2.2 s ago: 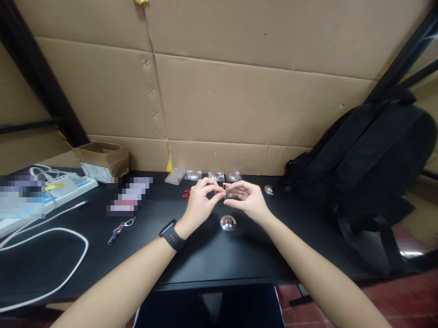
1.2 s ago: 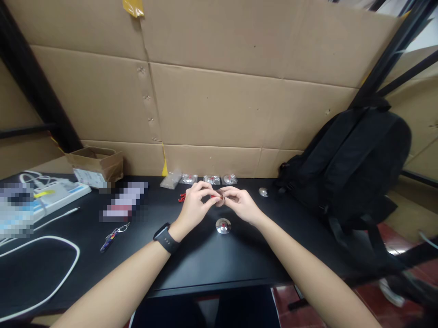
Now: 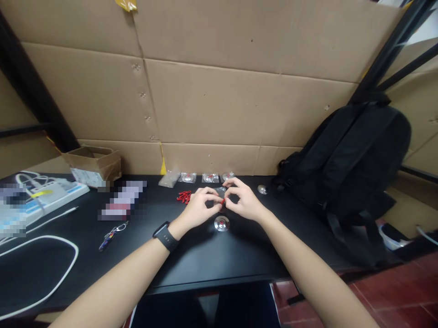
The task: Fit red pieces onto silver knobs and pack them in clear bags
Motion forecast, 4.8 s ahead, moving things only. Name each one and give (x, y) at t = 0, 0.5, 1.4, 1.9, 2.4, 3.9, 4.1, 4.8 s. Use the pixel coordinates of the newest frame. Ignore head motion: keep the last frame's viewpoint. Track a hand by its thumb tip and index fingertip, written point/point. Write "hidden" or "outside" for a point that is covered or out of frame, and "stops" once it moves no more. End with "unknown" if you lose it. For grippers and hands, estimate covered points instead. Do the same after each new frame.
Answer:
silver knob: (222, 204) (218, 204) (232, 204) (242, 211) (242, 215) (247, 210) (246, 209) (232, 194)
silver knob with red piece: (221, 223) (221, 223) (222, 223) (222, 223) (222, 225) (221, 220) (221, 220) (215, 195)
small red piece: (224, 203) (220, 199) (238, 196) (244, 204) (244, 209) (248, 205) (248, 205) (235, 193)
left hand: (221, 205)/(224, 204) (218, 199)/(220, 201) (221, 216)/(227, 213) (225, 221)/(221, 220) (227, 224)/(223, 223) (223, 217)/(220, 223) (224, 216)/(219, 221) (212, 194)/(212, 196)
right hand: (226, 200)/(226, 202) (222, 201)/(219, 199) (237, 200)/(237, 202) (247, 209)/(245, 208) (247, 214)/(244, 214) (251, 208)/(247, 209) (250, 209)/(247, 208) (237, 192)/(237, 196)

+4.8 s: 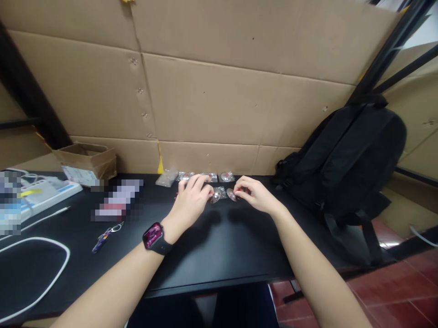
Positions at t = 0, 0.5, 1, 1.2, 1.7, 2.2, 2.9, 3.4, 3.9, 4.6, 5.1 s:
silver knob: (231, 194) (232, 199) (238, 188) (239, 186) (222, 187) (218, 190) (217, 193) (226, 184) (233, 199) (224, 203) (223, 201)
silver knob with red piece: (214, 195) (212, 191) (207, 188) (207, 184) (217, 188) (215, 191) (215, 193) (224, 185) (231, 201) (223, 205) (222, 202)
small red piece: (235, 193) (236, 195) (243, 186) (245, 184) (226, 185) (222, 188) (223, 192) (230, 182) (235, 196) (226, 199) (222, 197)
left hand: (211, 194)/(211, 196) (207, 190)/(209, 191) (202, 185)/(203, 188) (205, 184)/(206, 186) (216, 190)/(217, 192) (218, 191)/(220, 194) (217, 194)/(217, 196) (215, 202)/(216, 187) (221, 218)/(226, 208) (219, 220)/(226, 209) (219, 221)/(227, 210)
right hand: (237, 192)/(237, 196) (235, 195)/(235, 199) (243, 186)/(243, 189) (243, 185)/(244, 188) (228, 185)/(228, 188) (222, 190)/(222, 193) (218, 203)/(214, 188) (226, 194)/(227, 181) (231, 205)/(233, 198) (228, 206)/(225, 202) (221, 201)/(225, 200)

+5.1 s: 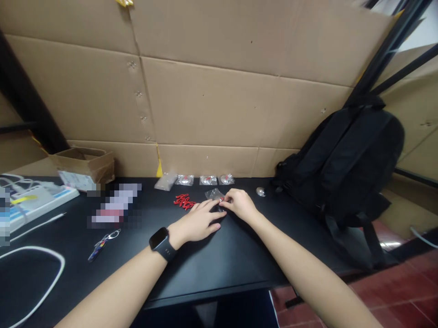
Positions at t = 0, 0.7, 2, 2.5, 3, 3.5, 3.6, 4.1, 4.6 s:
silver knob: (222, 204) (221, 201) (217, 203) (212, 203) (214, 204) (213, 200) (213, 201) (237, 181) (241, 178)
silver knob with red piece: (222, 206) (220, 203) (216, 204) (212, 204) (213, 205) (213, 201) (212, 202) (236, 182) (241, 179)
small clear plastic bag: (215, 196) (218, 200) (217, 199) (213, 203) (215, 203) (214, 199) (213, 201) (236, 181) (242, 178)
left hand: (218, 225)/(227, 214) (218, 222)/(222, 213) (208, 201)/(207, 208) (204, 204)/(208, 198) (206, 206)/(211, 205) (207, 201)/(209, 203) (207, 200)/(209, 203) (206, 202)/(207, 196) (203, 202)/(205, 199)
right hand: (221, 204)/(224, 204) (223, 201)/(224, 200) (225, 198)/(227, 206) (219, 202)/(215, 196) (222, 207)/(213, 202) (220, 199)/(218, 198) (219, 203)/(217, 199) (236, 186)/(237, 181) (243, 182)/(248, 182)

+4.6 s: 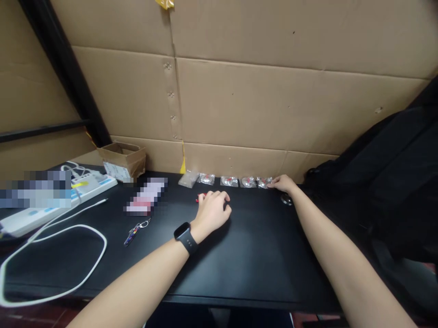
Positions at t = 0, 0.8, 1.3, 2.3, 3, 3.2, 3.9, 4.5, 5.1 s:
small clear plastic bag: hidden (187, 180) (200, 188) (250, 216) stops
silver knob: (286, 200) (286, 200) (288, 199) (287, 193) (262, 193) (246, 198) (241, 201) (238, 202) (238, 205)
small red piece: hidden hidden hidden (214, 203) (228, 196) (239, 198) (238, 200) (241, 203) (243, 205)
left hand: (226, 205)/(228, 201) (179, 176)/(177, 170) unknown
right hand: (267, 187)/(272, 187) (291, 191)/(290, 186) (286, 201)/(284, 193) (286, 198)/(284, 188) (263, 202)/(262, 186) (250, 211)/(250, 192) (243, 217)/(243, 199) (243, 218)/(241, 200) (246, 206)/(242, 206)

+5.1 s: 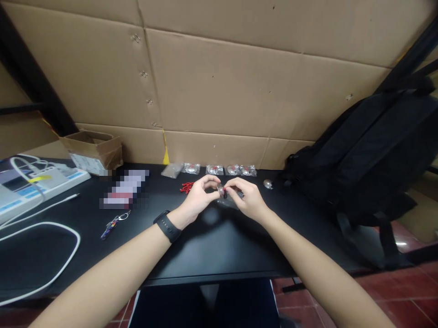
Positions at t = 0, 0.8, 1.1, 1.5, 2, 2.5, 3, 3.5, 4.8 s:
silver knob: (221, 190) (248, 182) (249, 190) (250, 191) (250, 191) (250, 191) hidden hidden hidden
silver knob: (268, 184) (268, 183) (268, 183) (268, 183) (270, 184) (268, 177) (227, 186) (225, 186) (224, 191)
small red piece: (226, 190) (252, 179) (254, 186) (252, 186) (252, 186) (252, 186) hidden hidden hidden
small red piece: hidden hidden hidden hidden hidden (213, 184) (224, 185) (223, 187) (227, 190)
left hand: (223, 191)/(219, 183) (202, 192)/(203, 190) (198, 195)/(198, 193) (195, 193)/(196, 193) (195, 191)/(195, 194) (213, 186)/(213, 184) (225, 188)/(226, 188) (222, 187)/(223, 190) (227, 189)/(227, 197)
right hand: (228, 190)/(224, 191) (255, 177)/(254, 179) (256, 184)/(255, 188) (270, 186)/(268, 177) (271, 188)/(267, 180) (266, 184)/(265, 176) (230, 199)/(231, 178) (225, 200)/(230, 184) (230, 191)/(227, 191)

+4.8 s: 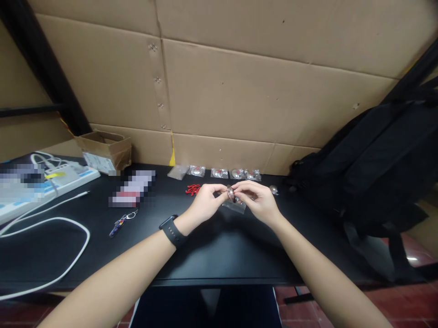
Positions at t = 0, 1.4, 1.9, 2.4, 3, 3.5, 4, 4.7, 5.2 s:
small clear plastic bag: (234, 205) (234, 205) (234, 205) (234, 205) (232, 195) (243, 189) (247, 188) stops
silver knob: hidden (253, 196) (254, 196) (255, 197) (239, 206) (248, 192) (242, 209) stops
silver knob: (231, 194) (216, 207) (216, 210) (216, 209) (217, 209) (217, 209) (220, 206) (221, 208) (223, 202)
small red piece: hidden (258, 191) (258, 193) (260, 194) (239, 198) (254, 189) (245, 204) stops
small red piece: (234, 193) hidden (216, 204) (216, 205) (216, 204) (217, 204) (221, 201) (222, 204) (221, 201)
left hand: (234, 193)/(233, 200) (215, 203)/(212, 207) (214, 203)/(213, 208) (214, 202)/(213, 208) (215, 202)/(213, 207) (215, 202)/(213, 207) (219, 199)/(219, 205) (222, 203)/(220, 206) (221, 198)/(217, 203)
right hand: (237, 195)/(234, 194) (256, 195)/(255, 193) (257, 195)/(257, 197) (258, 195)/(258, 197) (242, 205)/(243, 206) (252, 193)/(253, 193) (244, 207)/(244, 207) stops

